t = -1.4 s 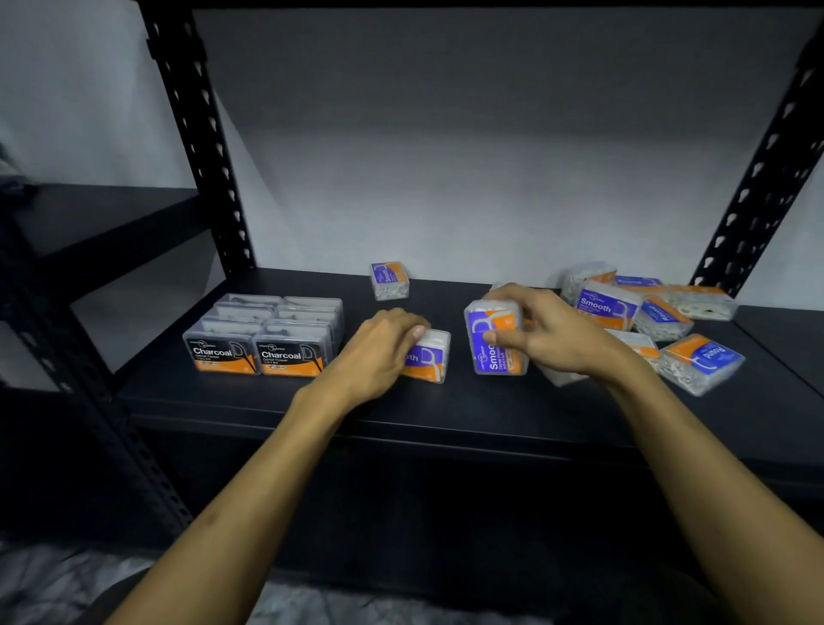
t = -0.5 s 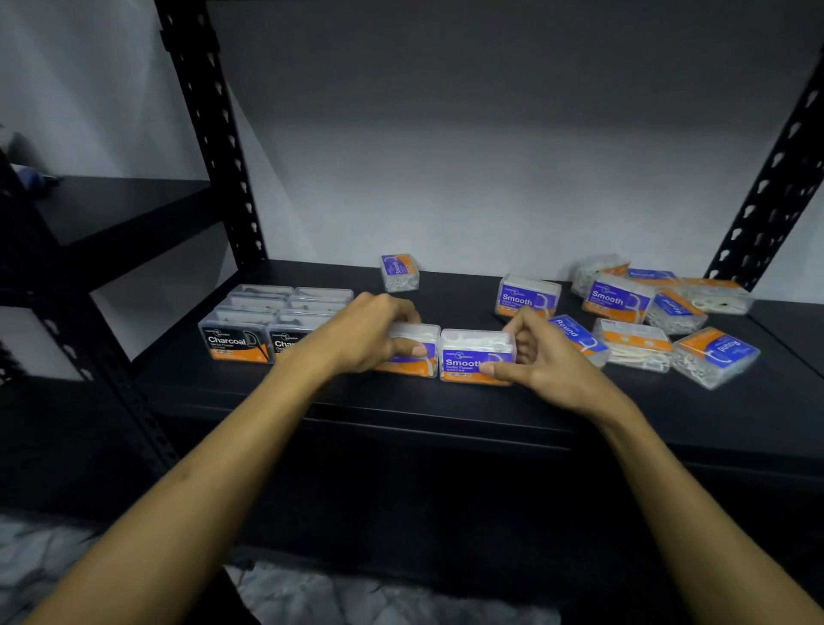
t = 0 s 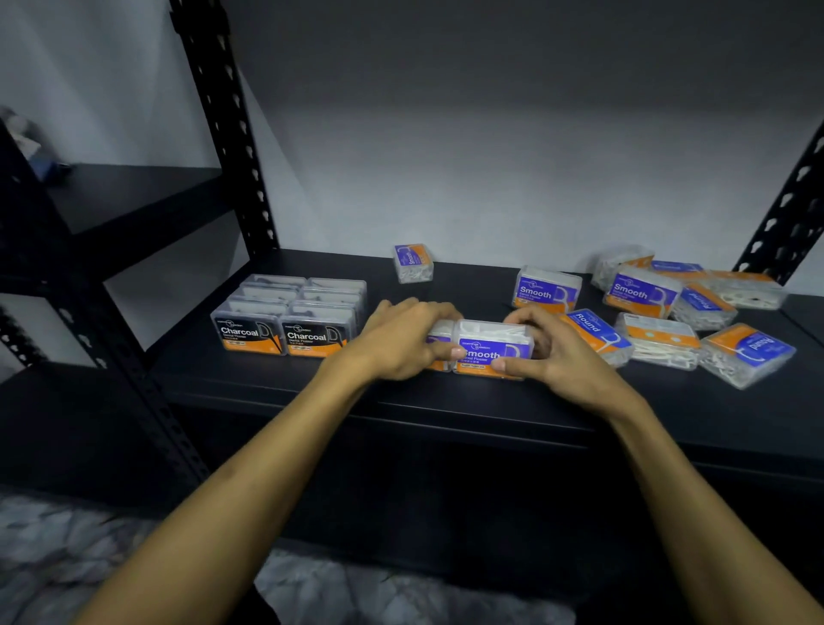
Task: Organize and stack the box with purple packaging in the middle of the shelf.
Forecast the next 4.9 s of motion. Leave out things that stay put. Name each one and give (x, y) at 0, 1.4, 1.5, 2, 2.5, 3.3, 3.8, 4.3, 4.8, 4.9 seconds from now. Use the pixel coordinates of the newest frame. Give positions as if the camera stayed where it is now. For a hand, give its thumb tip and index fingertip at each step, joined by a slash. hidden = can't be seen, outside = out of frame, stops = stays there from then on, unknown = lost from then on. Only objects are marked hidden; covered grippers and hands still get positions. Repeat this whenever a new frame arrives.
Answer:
purple Smooth floss box: (413, 262) (413, 262) (413, 262) (415, 261) (430, 278) (443, 289) (436, 297) (437, 304) (434, 310) (432, 311)
purple Smooth floss box: (547, 291) (547, 291) (547, 291) (534, 287) (523, 288) (526, 292) (503, 302) (503, 309) (499, 314) (499, 315)
left hand: (462, 349)/(460, 316) (484, 334)/(480, 274) (473, 290)/(467, 259) (423, 248)/(402, 256) (429, 280)/(412, 276) (437, 301)/(447, 276) (452, 284)/(446, 282) (453, 295)/(462, 288) (444, 290)/(460, 291) (443, 290)/(460, 291)
right hand: (498, 366)/(504, 330) (509, 342)/(511, 307) (536, 309)/(535, 289) (533, 286)/(534, 259) (523, 292)/(521, 261) (528, 294)/(525, 262) (504, 302)/(497, 272) (503, 313)/(492, 284) (499, 303)/(486, 292) (497, 298)/(484, 295)

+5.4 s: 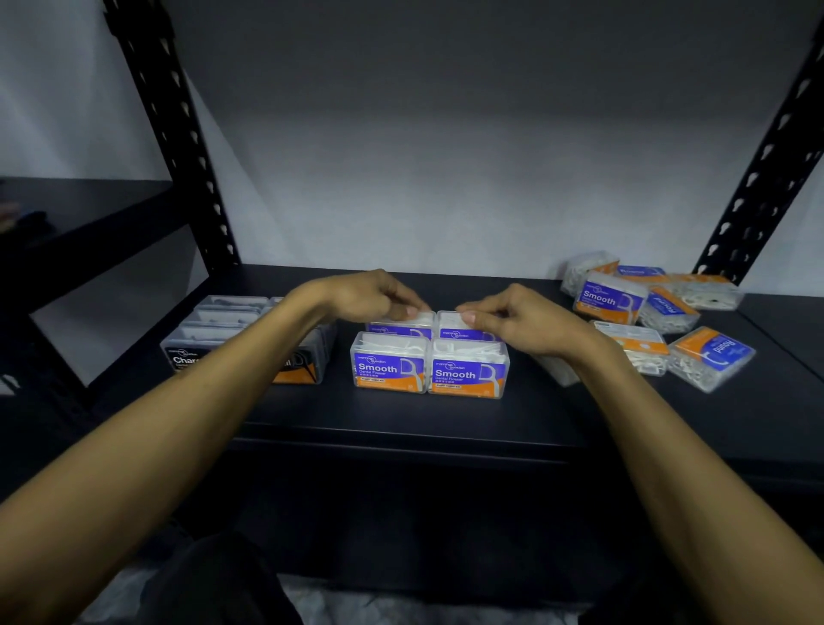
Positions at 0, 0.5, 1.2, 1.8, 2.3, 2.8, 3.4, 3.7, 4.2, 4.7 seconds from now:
purple Smooth floss box: (610, 299) (610, 299) (610, 299) (610, 299) (610, 299) (610, 299) (610, 299) (615, 302) (559, 299) (539, 311)
blue Round floss box: (709, 358) (709, 358) (709, 358) (709, 358) (709, 358) (698, 360) (706, 364) (718, 354) (717, 357) (738, 357)
left hand: (410, 311)/(428, 312) (431, 372)/(431, 329) (438, 367)/(435, 322) (440, 364)/(433, 297) (556, 326)/(553, 294) (608, 371)/(600, 326) (643, 326)/(614, 319) (624, 305)/(634, 270) (567, 297)/(564, 271) (549, 309)/(548, 286)
right hand: (465, 318)/(454, 318) (458, 375)/(456, 318) (459, 365)/(455, 319) (462, 355)/(466, 299) (623, 332)/(608, 316) (675, 372)/(689, 326) (697, 316)/(691, 312) (714, 321)/(720, 320) (711, 322)/(712, 328) (634, 353)/(638, 325)

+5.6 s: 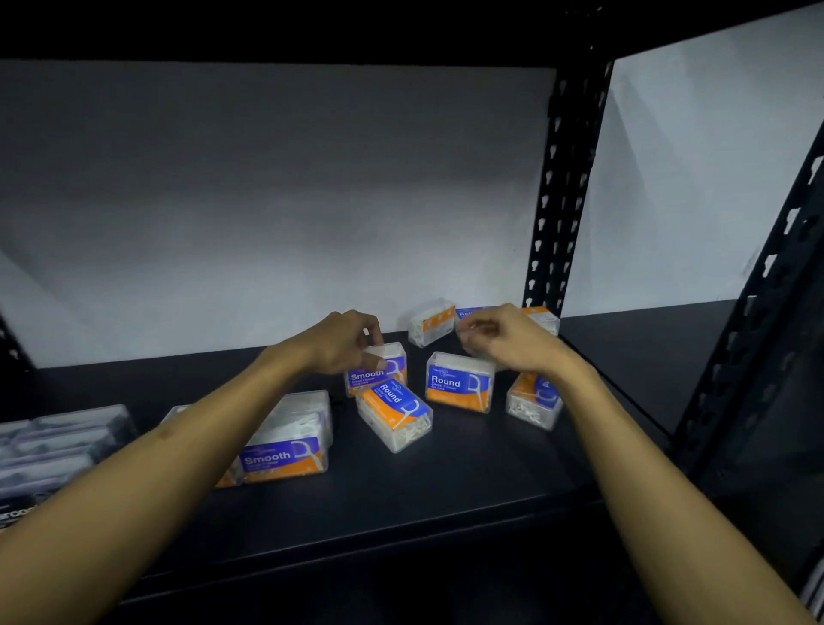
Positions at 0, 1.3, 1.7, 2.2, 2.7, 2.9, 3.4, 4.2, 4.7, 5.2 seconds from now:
purple Smooth floss box: (296, 410) (296, 410) (296, 410) (296, 410) (296, 410) (296, 410) (296, 410) (296, 410) (296, 410) (277, 416)
purple Smooth floss box: (376, 369) (378, 370) (354, 363) (287, 370) (236, 381) (220, 385) (219, 395) (222, 400) stops
purple Smooth floss box: (433, 322) (432, 344) (404, 333) (355, 349) (316, 370) (305, 368) (299, 381) (304, 383) (302, 389) (283, 391)
left hand: (385, 365)/(378, 345) (388, 364)/(383, 345) (362, 357)/(357, 339) (293, 359)/(297, 341) (235, 371)/(241, 351) (217, 378)/(227, 356) (218, 394)/(229, 375) (213, 381)/(232, 379) (225, 385)/(242, 385) (237, 387)/(239, 392)
right hand: (461, 336)/(454, 333) (425, 343)/(457, 332) (406, 351)/(413, 306) (356, 358)/(357, 321) (313, 384)/(312, 350) (299, 378)/(297, 345) (283, 383)/(288, 372) (298, 368)/(293, 370) (297, 376)/(288, 379) (252, 471)/(268, 395)

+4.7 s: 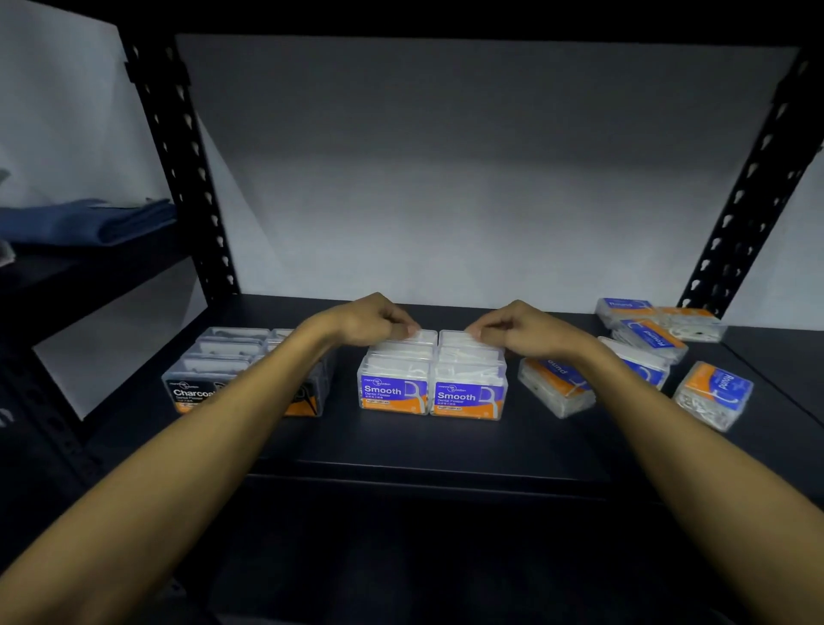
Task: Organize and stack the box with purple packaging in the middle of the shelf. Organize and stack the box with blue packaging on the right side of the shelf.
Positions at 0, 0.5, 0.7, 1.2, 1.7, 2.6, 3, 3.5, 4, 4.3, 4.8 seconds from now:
blue Round floss box: (556, 385) (556, 385) (556, 385) (556, 385) (556, 385) (568, 385) (559, 387) (559, 392) (567, 397) (563, 405) (555, 399)
blue Round floss box: (635, 367) (635, 367) (635, 367) (635, 367) (635, 367) (632, 372) (627, 370) (637, 378) (637, 386) (636, 392) (650, 410)
left hand: (415, 329)/(421, 332) (429, 332)/(419, 338) (428, 336)/(419, 341) (424, 319)/(420, 313) (425, 356)/(417, 331) (596, 392)/(594, 367) (588, 425)/(587, 344) (591, 444)/(571, 370) (604, 431)/(599, 363) (611, 442)/(591, 379) (631, 419)/(604, 389)
right hand: (476, 332)/(463, 334) (450, 403)/(452, 343) (449, 402)/(450, 340) (456, 400)/(479, 308) (453, 407)/(464, 332) (645, 389)/(653, 360) (644, 394)/(653, 350) (650, 378)/(654, 357) (648, 390)/(656, 362) (646, 399)/(649, 371) (672, 420)/(658, 384)

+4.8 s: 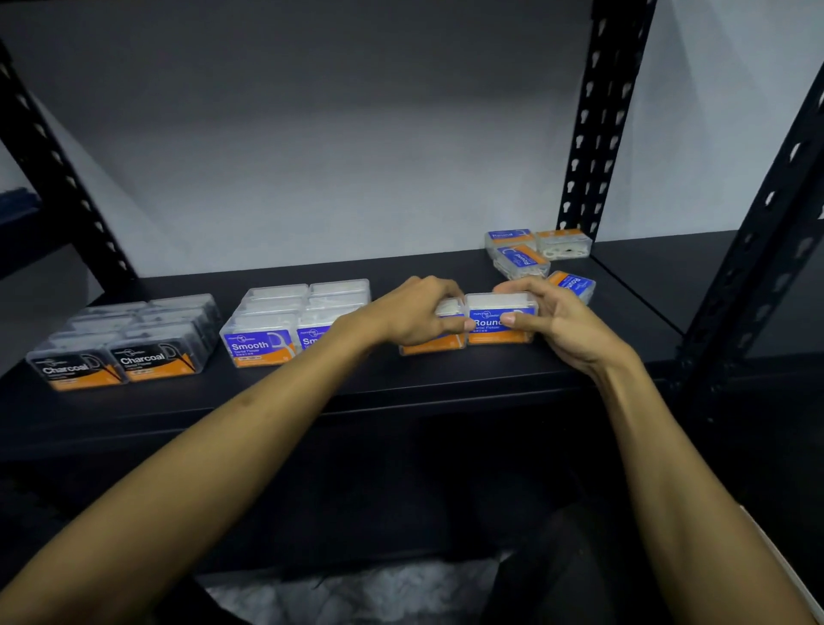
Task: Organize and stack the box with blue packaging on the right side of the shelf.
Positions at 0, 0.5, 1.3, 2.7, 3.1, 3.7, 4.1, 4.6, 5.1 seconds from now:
blue Round floss box: (520, 262) (520, 262) (520, 262) (522, 262) (519, 267) (489, 272) (453, 285) (426, 295) (424, 295)
blue Round floss box: (570, 289) (570, 289) (570, 289) (580, 289) (591, 279) (591, 280) (577, 283) (540, 283) (497, 290)
left hand: (474, 326)/(461, 307) (470, 326)/(469, 301) (476, 329)/(469, 302) (518, 246)/(508, 231) (519, 267)/(504, 257) (486, 273)/(473, 269) (444, 289)/(455, 258) (410, 281)/(429, 279) (459, 313)/(441, 270)
right hand: (503, 319)/(496, 292) (494, 328)/(494, 304) (495, 331)/(494, 299) (558, 295)/(604, 258) (570, 297)/(614, 250) (582, 293)/(620, 244) (576, 293)/(592, 238) (544, 287)/(532, 250) (491, 273)/(474, 264)

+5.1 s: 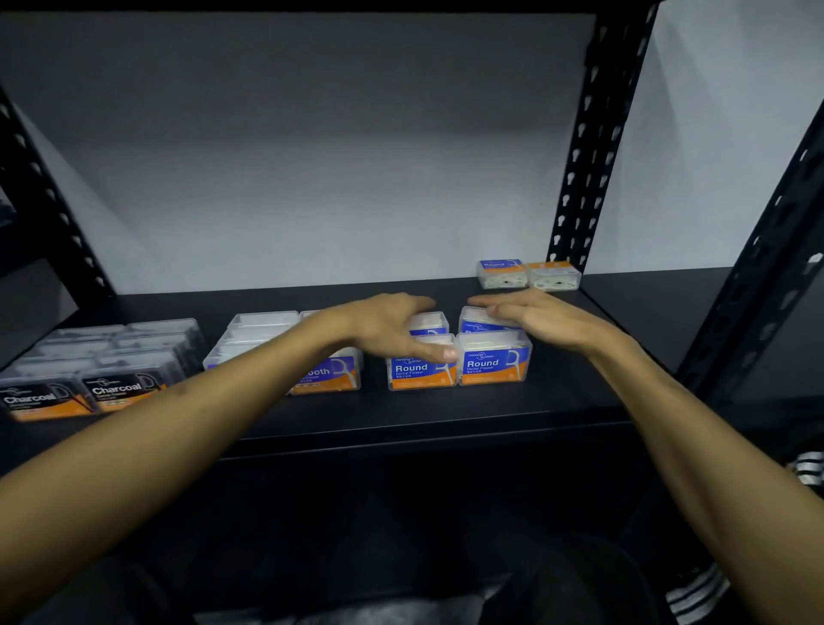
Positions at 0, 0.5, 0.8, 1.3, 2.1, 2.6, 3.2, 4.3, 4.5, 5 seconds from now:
blue Round floss box: (502, 273) (502, 273) (502, 273) (502, 273) (502, 273) (504, 274) (458, 294) (414, 314) stops
blue Round floss box: (554, 276) (554, 276) (554, 276) (554, 276) (554, 276) (550, 276) (534, 289) (509, 308) (500, 297) (498, 282)
left hand: (454, 351)/(435, 302) (452, 383)/(436, 314) (447, 386)/(436, 321) (451, 383)/(437, 320) (495, 279)/(481, 267) (509, 273)/(498, 261) (457, 306)/(448, 279) (414, 307)/(415, 297) stops
right hand: (486, 309)/(469, 298) (471, 371)/(464, 315) (469, 374)/(468, 321) (468, 368)/(476, 326) (538, 310)/(550, 286) (535, 291)/(554, 267) (527, 289)/(533, 281) (491, 310)/(501, 299) (493, 302)/(509, 285) (502, 285)/(513, 263)

